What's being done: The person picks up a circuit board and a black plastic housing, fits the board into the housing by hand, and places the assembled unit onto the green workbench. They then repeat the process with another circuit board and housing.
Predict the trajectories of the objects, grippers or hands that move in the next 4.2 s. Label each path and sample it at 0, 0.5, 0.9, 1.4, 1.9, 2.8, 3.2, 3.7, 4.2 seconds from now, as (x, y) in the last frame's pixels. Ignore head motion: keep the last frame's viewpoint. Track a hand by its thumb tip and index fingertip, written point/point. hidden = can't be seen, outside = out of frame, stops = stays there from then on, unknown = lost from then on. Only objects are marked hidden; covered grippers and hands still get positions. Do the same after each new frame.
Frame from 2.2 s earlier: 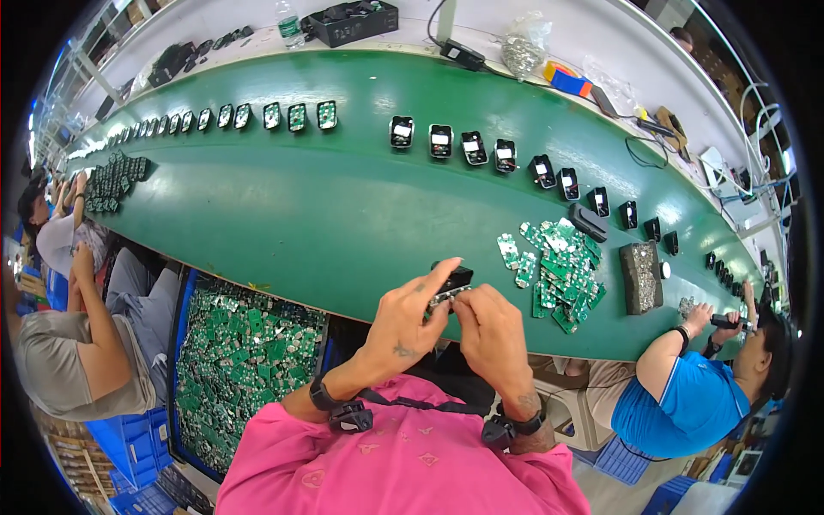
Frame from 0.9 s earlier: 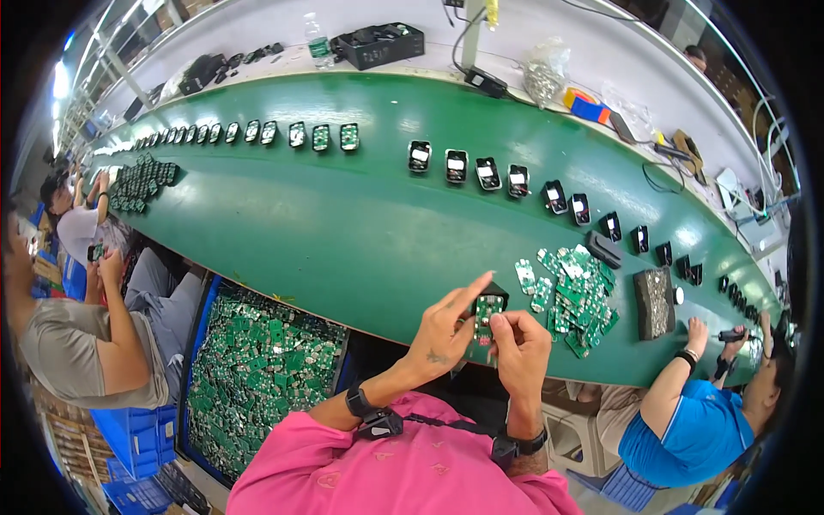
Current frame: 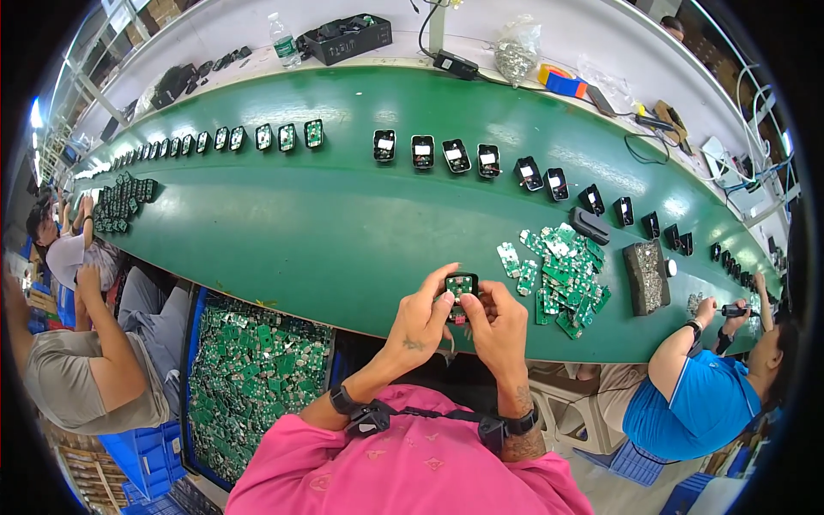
black plastic housing: (461, 291) (464, 290) (420, 247) (322, 136) stops
green circuit board: (460, 295) (463, 293) (421, 250) (322, 136) stops
black plastic housing: (384, 144) (384, 144) (384, 144) (384, 144) (363, 146) (439, 300) (438, 297) (443, 292) (418, 326)
green circuit board: (509, 259) (509, 259) (509, 259) (509, 259) (505, 267) (489, 300) (450, 305) (440, 299) (443, 312)
left hand: (451, 295)/(457, 269) (452, 292)/(455, 271) (406, 241)/(413, 224) (337, 141)/(332, 117) (375, 177)/(365, 141) (451, 334)/(437, 275) (449, 329)/(437, 273) (449, 311)/(447, 277) (450, 316)/(452, 278)
right hand: (467, 296)/(475, 293) (470, 292)/(472, 271) (440, 273)/(447, 255) (514, 276)/(524, 269) (504, 278)/(514, 260) (509, 287)/(504, 292) (467, 299)/(467, 300) (460, 299)/(464, 290) (459, 296)/(458, 296)

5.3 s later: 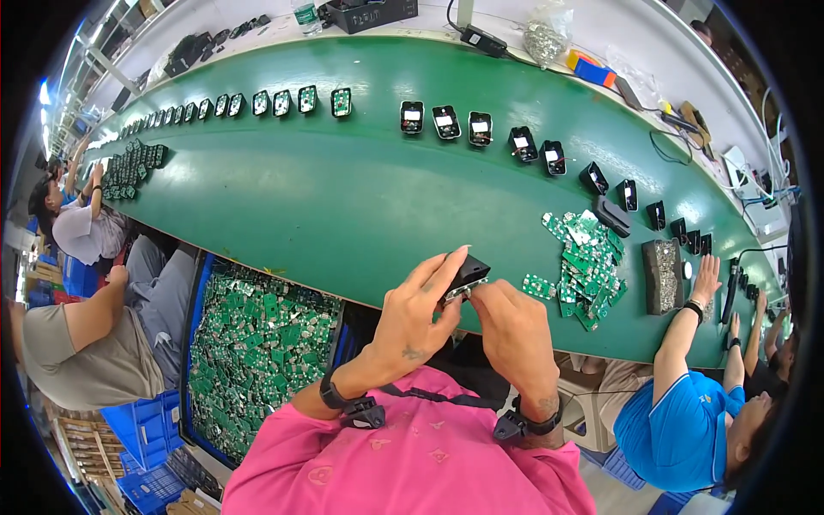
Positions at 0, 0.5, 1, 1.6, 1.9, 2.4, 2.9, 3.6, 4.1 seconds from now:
black plastic housing: (467, 273) (466, 276) (460, 273) (463, 276) (471, 275) (480, 290) (470, 289) (469, 280) (476, 285)
green circuit board: (463, 291) (461, 289) (458, 277) (465, 292) (467, 296) (486, 299) (471, 295) (470, 282) (473, 302)
left hand: (451, 297)/(462, 247) (452, 295)/(463, 253) (457, 291)/(456, 250) (460, 310)/(461, 249) (470, 305)/(472, 244) (477, 296)/(496, 261) (456, 304)/(475, 267) (461, 286)/(467, 250) (461, 293)/(474, 250)
right hand: (479, 300)/(481, 297) (470, 297)/(471, 296) (493, 281)/(489, 287) (486, 291)/(488, 291) (481, 302)/(482, 300) (504, 285)/(517, 313) (477, 287)/(484, 298) (478, 285)/(488, 298) (488, 291)/(487, 308)

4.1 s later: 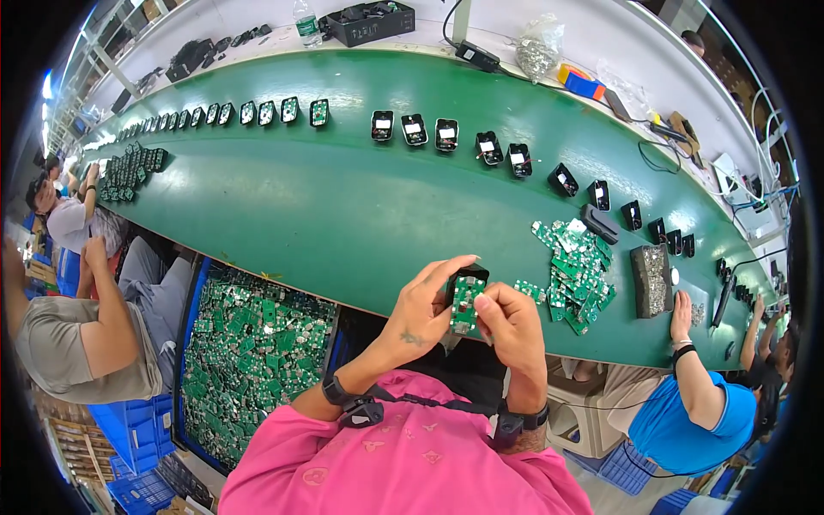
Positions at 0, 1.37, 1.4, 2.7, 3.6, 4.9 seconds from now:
black plastic housing: (469, 288) (451, 284) (451, 284) (315, 109) stops
green circuit board: (466, 304) (451, 286) (451, 286) (315, 109) stops
black plastic housing: (382, 125) (382, 125) (382, 125) (382, 125) (422, 224) (458, 269)
green circuit board: (529, 291) (529, 291) (529, 291) (529, 291) (510, 313) (458, 306)
left hand: (454, 298)/(467, 256) (445, 280)/(452, 261) (445, 280)/(452, 261) (343, 119)/(333, 96) (435, 265)/(428, 211) (464, 307)/(453, 251)
right hand: (480, 295)/(480, 312) (465, 284)/(471, 275) (464, 284)/(470, 271) (571, 292)/(510, 322) (523, 322)/(530, 316) (475, 299)/(476, 301)

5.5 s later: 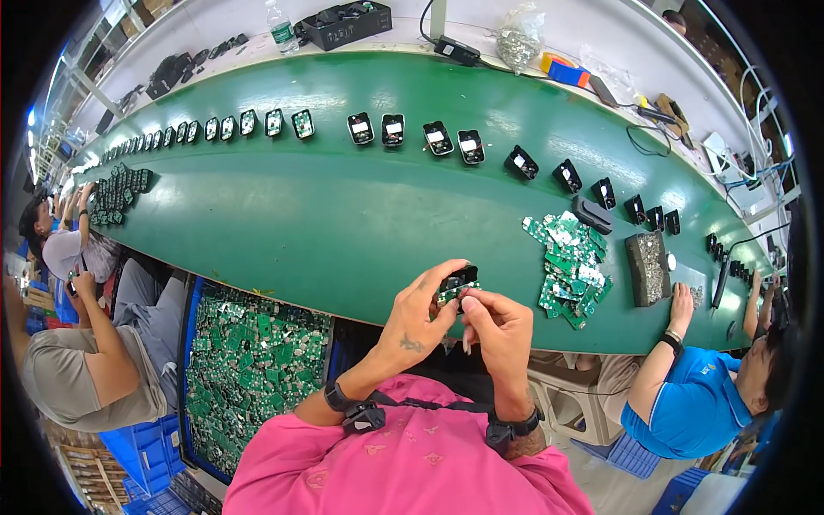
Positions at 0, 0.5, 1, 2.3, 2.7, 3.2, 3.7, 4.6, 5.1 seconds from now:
black plastic housing: (458, 281) (459, 277) (458, 279) (479, 294) (477, 286) (465, 282) (467, 286) (317, 154) (305, 125)
green circuit board: (457, 295) (458, 296) (462, 299) (479, 315) (477, 298) (464, 287) (466, 291) (318, 154) (305, 125)
left hand: (454, 302)/(460, 263) (449, 305)/(459, 260) (449, 310)/(469, 264) (467, 315)/(477, 270) (459, 304)/(471, 263) (457, 286)/(460, 257) (457, 286)/(461, 263) (310, 149)/(313, 140) (325, 145)/(324, 105)
right hand: (469, 299)/(464, 299) (473, 305)/(477, 304) (469, 312)/(472, 308) (492, 300)/(488, 311) (485, 298)/(484, 306) (471, 290)/(480, 291) (474, 294)/(479, 283) (419, 273)/(430, 249) (527, 268)/(531, 268)

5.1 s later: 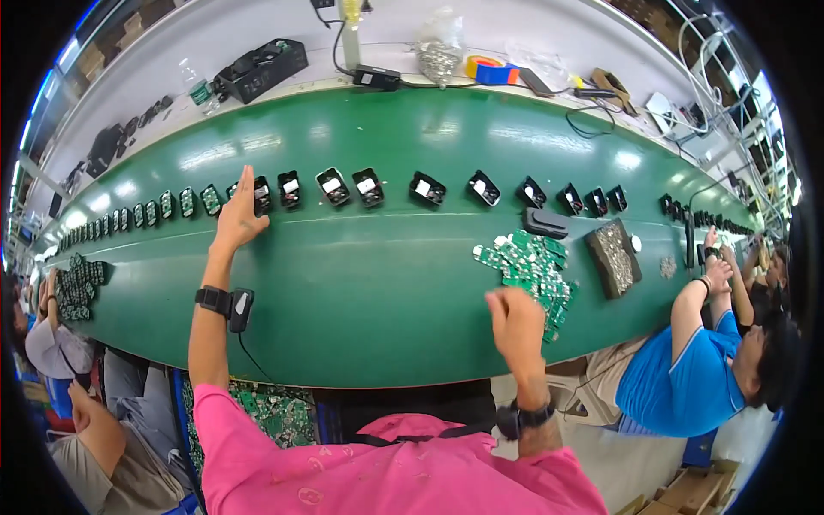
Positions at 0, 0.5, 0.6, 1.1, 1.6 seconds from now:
black plastic housing: (261, 194) (335, 289) (356, 312) (349, 312) (358, 295)
green circuit board: (488, 256) (477, 270) (451, 297) (419, 364) (372, 319)
left hand: (260, 211)/(250, 170) (345, 304)/(326, 259) (368, 331)/(353, 286) (396, 363)/(405, 363) (365, 325)/(338, 279)
right hand: (486, 298)/(490, 295) (470, 270)/(477, 257) (444, 290)/(450, 276) (405, 367)/(407, 348) (392, 304)/(388, 298)

